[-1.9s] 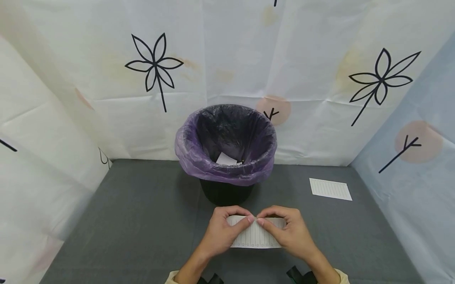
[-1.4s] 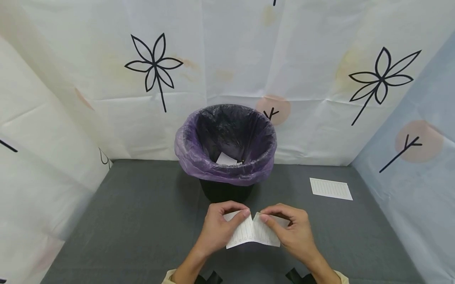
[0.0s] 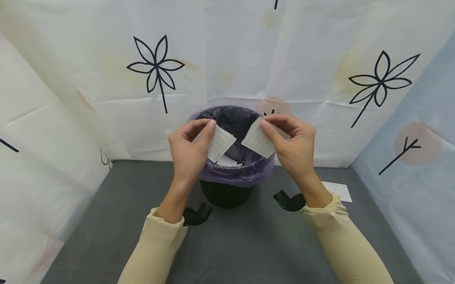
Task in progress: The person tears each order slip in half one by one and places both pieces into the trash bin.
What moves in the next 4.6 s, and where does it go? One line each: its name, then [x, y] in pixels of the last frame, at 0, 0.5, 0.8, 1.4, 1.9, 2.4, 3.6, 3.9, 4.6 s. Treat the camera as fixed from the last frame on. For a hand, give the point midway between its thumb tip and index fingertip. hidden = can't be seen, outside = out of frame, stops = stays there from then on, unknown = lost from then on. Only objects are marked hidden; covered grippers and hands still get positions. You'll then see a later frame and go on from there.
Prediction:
white lined order slip: [223, 141] [241, 144] hidden hidden hidden hidden hidden hidden hidden
white lined order slip: [337, 191] [337, 191] [337, 191] [337, 191] [337, 191] [337, 191] [337, 191] [337, 191] [325, 194]
left hand: [213, 123] [214, 123] [216, 128] [228, 176] [244, 214] [235, 229] [180, 158] [197, 146] unknown
right hand: [262, 123] [246, 124] [251, 128] [282, 160] [313, 185] [335, 194] [344, 192] [342, 191] [328, 196]

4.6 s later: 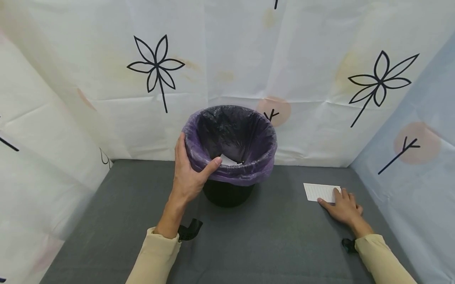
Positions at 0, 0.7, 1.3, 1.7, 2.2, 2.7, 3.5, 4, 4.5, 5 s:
white lined order slip: [323, 193] [280, 217] [260, 225] [259, 225] [260, 224] [262, 223] [268, 218] [270, 216] [263, 226] [253, 221]
right hand: [328, 195] [285, 218] [264, 226] [266, 216] [266, 220] [270, 218] [270, 213] [275, 213] [266, 221] [257, 218]

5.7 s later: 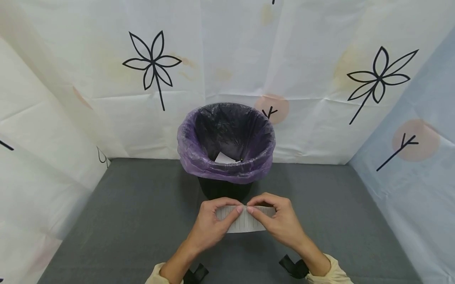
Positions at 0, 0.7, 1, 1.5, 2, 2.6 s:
white lined order slip: [245, 219] [245, 220] [246, 219] [244, 216] [241, 218] [224, 210]
left hand: [243, 209] [243, 208] [243, 207] [241, 204] [236, 200] [223, 192]
right hand: [247, 209] [247, 210] [247, 209] [249, 207] [253, 204] [261, 201]

